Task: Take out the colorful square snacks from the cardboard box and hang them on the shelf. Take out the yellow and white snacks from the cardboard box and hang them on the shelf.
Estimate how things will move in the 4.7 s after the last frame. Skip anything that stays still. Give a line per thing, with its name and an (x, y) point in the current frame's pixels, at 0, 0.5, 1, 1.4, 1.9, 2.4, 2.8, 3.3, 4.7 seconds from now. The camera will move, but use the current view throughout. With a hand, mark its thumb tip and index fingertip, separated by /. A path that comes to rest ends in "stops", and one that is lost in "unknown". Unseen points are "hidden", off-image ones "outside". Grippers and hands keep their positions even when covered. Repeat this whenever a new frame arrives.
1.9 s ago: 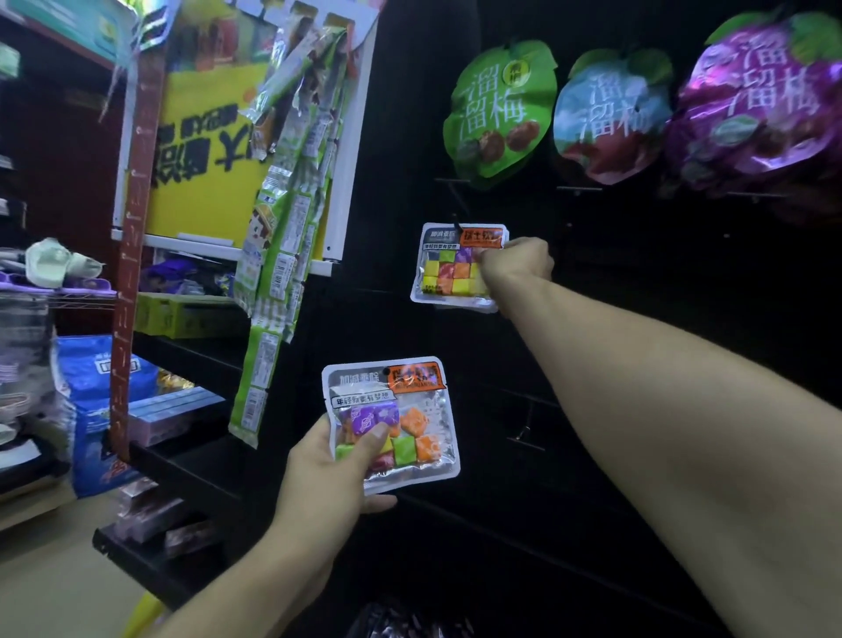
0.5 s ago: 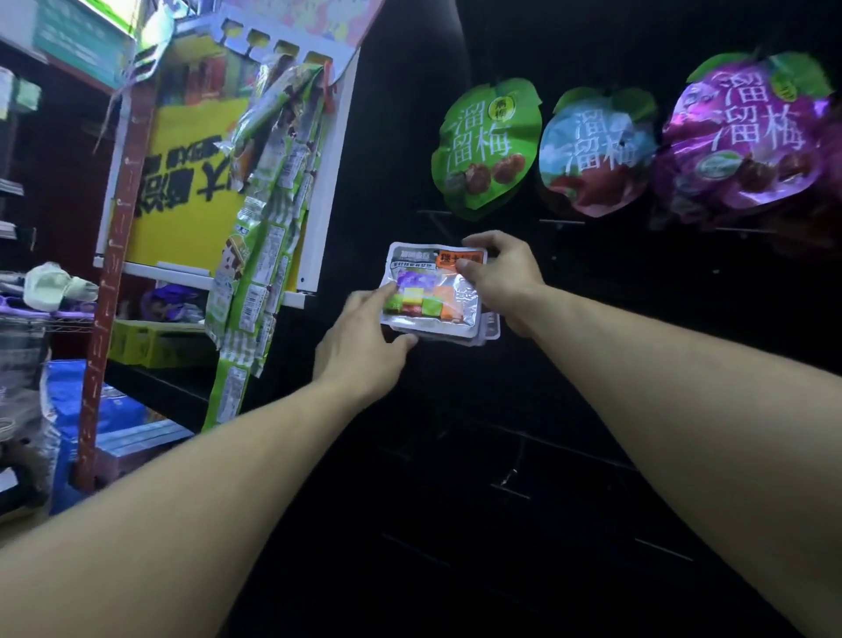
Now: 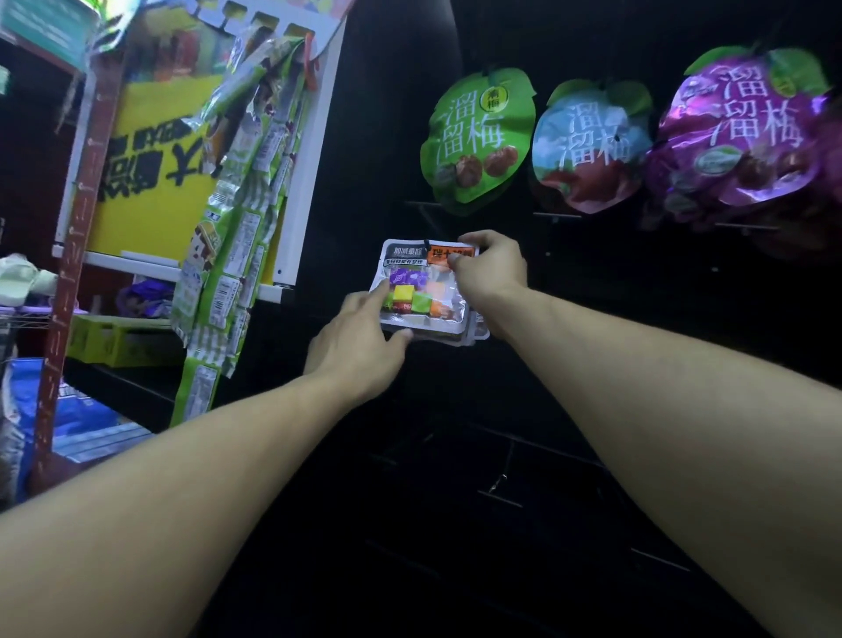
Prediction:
colorful square candy packet with orange label: (425, 285) (431, 290) (447, 307) hidden hidden hidden hidden hidden hidden
left hand: (409, 324)/(385, 270) (439, 337)/(394, 282) (518, 444)/(501, 386) outside outside outside outside outside outside
right hand: (454, 251)/(460, 239) (447, 293)/(482, 250) (535, 404)/(533, 367) outside outside outside outside outside outside

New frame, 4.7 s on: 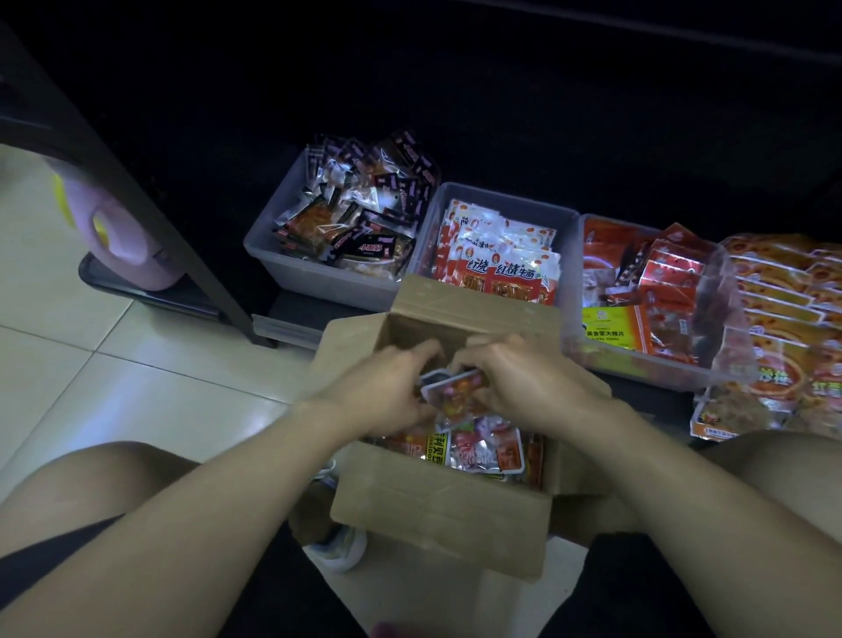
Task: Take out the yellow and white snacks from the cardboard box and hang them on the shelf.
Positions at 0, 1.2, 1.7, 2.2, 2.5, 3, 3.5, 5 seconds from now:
jelly bean packet with yellow label: (455, 395) (518, 353) (509, 349) (471, 335) (480, 316) (527, 297) (544, 282) hidden
white milk tablet packet with blue label: hidden (531, 302) (518, 287) (489, 306) (510, 283) (476, 255) (460, 227) hidden
left hand: (439, 416)/(434, 381) (390, 334)/(395, 334) (426, 320)/(435, 320) (407, 297)/(426, 325) (457, 293)/(455, 303) (468, 271)/(405, 246) (426, 243)/(382, 224) unknown
right hand: (478, 388)/(447, 373) (549, 323)/(548, 310) (534, 313)/(527, 290) (499, 317)/(491, 315) (523, 297)/(533, 283) (580, 254)/(569, 255) (552, 290)/(530, 282) unknown

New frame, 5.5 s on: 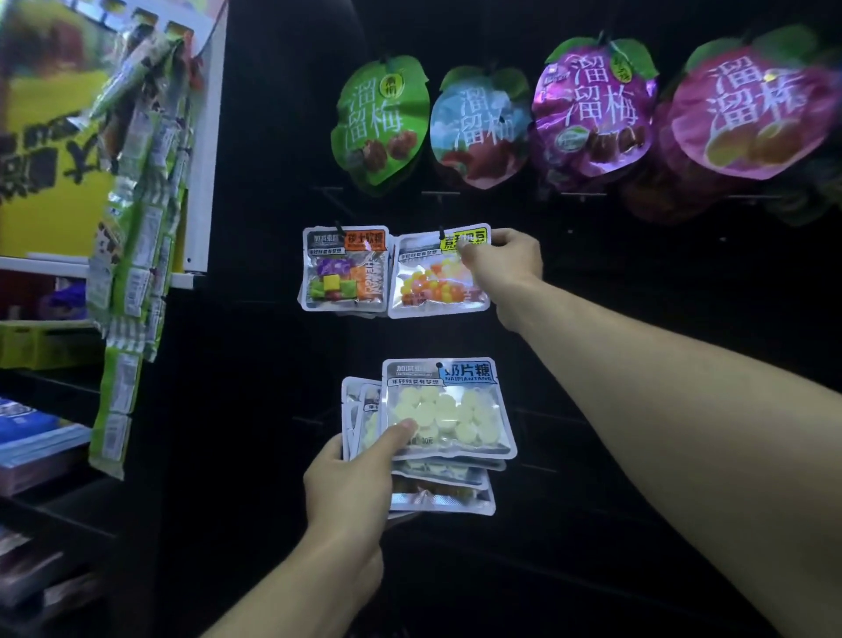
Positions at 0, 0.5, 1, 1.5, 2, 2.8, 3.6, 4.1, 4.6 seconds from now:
jelly bean packet with yellow label: (439, 271) (452, 283) stops
white milk tablet packet with blue label: (447, 408) (410, 423) (487, 524) (667, 479) (651, 265) (588, 289) (644, 317) stops
white milk tablet packet with blue label: (441, 460) (424, 480) (429, 520) (471, 468) (521, 444) (494, 445) (493, 437) (565, 400) (575, 277)
white milk tablet packet with blue label: (429, 475) (414, 496) (420, 538) (479, 528) (510, 519) (487, 519) (482, 506) (506, 484) (503, 470)
jelly bean packet with yellow label: (434, 500) (420, 520) (433, 564) (492, 559) (521, 549) (497, 546) (491, 531) (533, 548) (528, 542)
left hand: (417, 425)/(406, 422) (403, 442)/(392, 440) (410, 484)/(391, 480) (492, 486)/(447, 471) (510, 478)/(472, 461) (483, 477)/(450, 457) (484, 466)/(448, 454) (525, 482)/(486, 474) (515, 474)/(483, 463)
right hand: (463, 240)/(471, 242) (473, 265)/(480, 265) (453, 400)/(480, 388) (547, 430)/(557, 420) (611, 257)/(622, 258) (584, 280)/(589, 281) (525, 365)/(529, 388) (583, 401)/(594, 401) (590, 268)/(611, 264)

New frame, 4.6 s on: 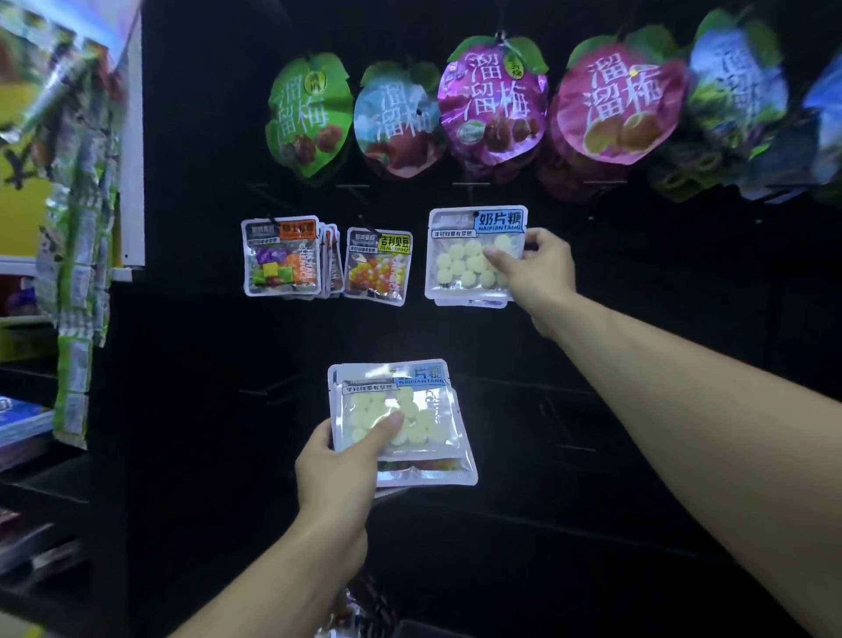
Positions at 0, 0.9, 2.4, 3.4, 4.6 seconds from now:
white milk tablet packet with blue label: (476, 255) (469, 265) (467, 269) hidden hidden
white milk tablet packet with blue label: (399, 417) (396, 425) (481, 357) (474, 257) (472, 267)
jelly bean packet with yellow label: (416, 470) (410, 478) (405, 461) (381, 463) (365, 444)
jelly bean packet with yellow label: hidden hidden (335, 428) (322, 429) (296, 422)
jelly bean packet with yellow label: hidden hidden (372, 388) (360, 390) (337, 376)
left hand: (406, 418)/(385, 413) (400, 431)/(386, 427) (401, 455)/(380, 435) (382, 460)/(364, 436) (361, 444)/(346, 421)
right hand: (483, 247)/(501, 243) (484, 255)/(494, 257) (496, 356)/(506, 354) (493, 257)/(496, 256) (454, 318)/(463, 322)

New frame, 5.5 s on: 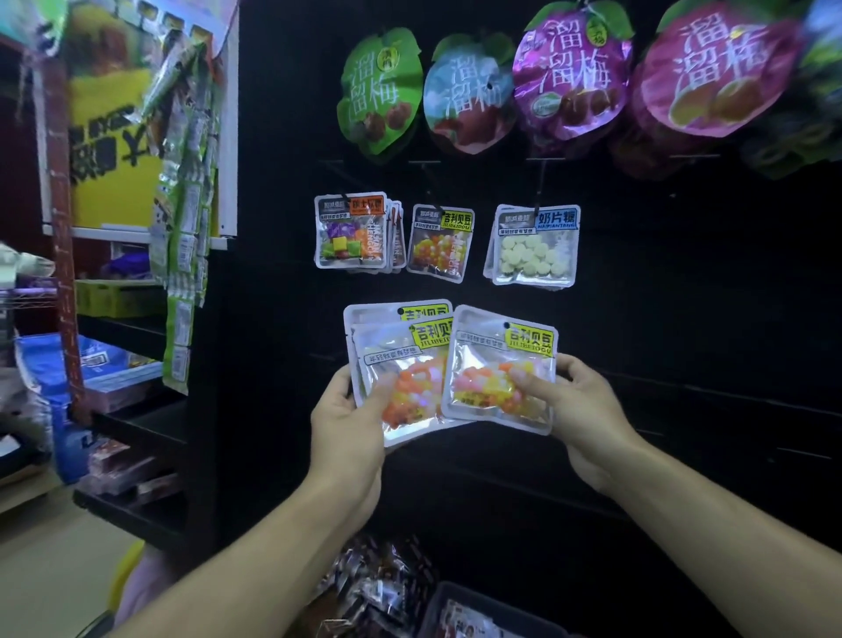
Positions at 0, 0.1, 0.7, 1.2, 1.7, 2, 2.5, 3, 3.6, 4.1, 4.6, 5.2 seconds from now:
jelly bean packet with yellow label: (500, 370) (492, 378) (443, 346) (428, 221) (434, 237) (438, 237) (430, 239) (430, 239) hidden hidden hidden hidden
jelly bean packet with yellow label: (410, 380) (405, 388) (393, 389) (378, 357) (369, 371) (393, 374) (420, 376) (424, 360) (429, 241) (434, 235) (439, 239) (428, 238)
jelly bean packet with yellow label: (392, 317) (392, 321) (333, 370) (318, 343) (310, 356) (331, 357) (353, 360) (354, 345) (381, 390) (365, 392) (366, 399) (423, 380)
left hand: (393, 374)/(396, 364) (401, 378)/(394, 365) (381, 390)/(370, 383) (363, 360)/(357, 351) (355, 375)/(350, 367) (377, 378)/(369, 367) (403, 380)/(393, 369) (408, 366)/(389, 350) (368, 395)/(367, 384) (350, 403)/(347, 388) (352, 408)/(348, 392) (402, 387)/(403, 377)
right hand: (507, 371)/(520, 360) (499, 375)/(509, 365) (455, 346)/(470, 335) (432, 214)/(460, 201) (447, 230)/(464, 222) (451, 246)/(470, 240) (460, 291)/(445, 322) (456, 360)/(463, 370) (457, 238)/(465, 246) (460, 233)/(465, 239) (456, 246)/(464, 251) (456, 268)/(447, 317)

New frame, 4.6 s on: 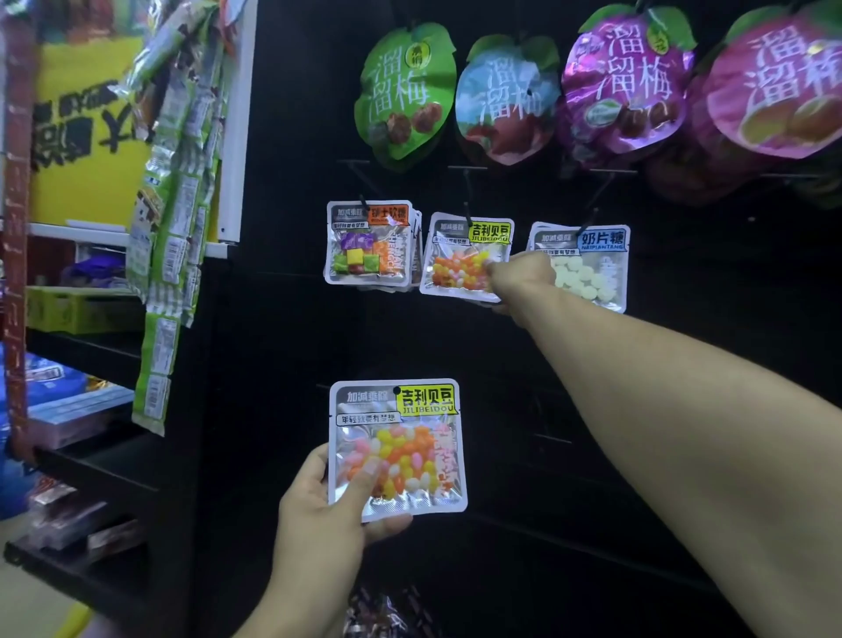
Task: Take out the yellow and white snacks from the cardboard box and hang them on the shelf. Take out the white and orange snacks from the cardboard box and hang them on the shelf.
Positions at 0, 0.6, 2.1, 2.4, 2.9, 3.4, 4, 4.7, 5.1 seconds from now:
jelly bean packet with yellow label: (397, 449) (480, 432) (463, 246) (466, 239) (462, 237) (462, 253) (470, 257) hidden hidden
left hand: (379, 460)/(375, 440) (454, 440)/(455, 427) (461, 323)/(422, 243) (462, 319)/(433, 234) (458, 316)/(432, 239) (451, 330)/(429, 257) (458, 343)/(434, 282) outside outside
right hand: (486, 265)/(496, 270) (517, 293)/(499, 350) (488, 229)/(514, 220) (496, 224)/(514, 218) (494, 222)/(506, 217) (485, 248)/(497, 233) (497, 286)/(499, 264) outside outside

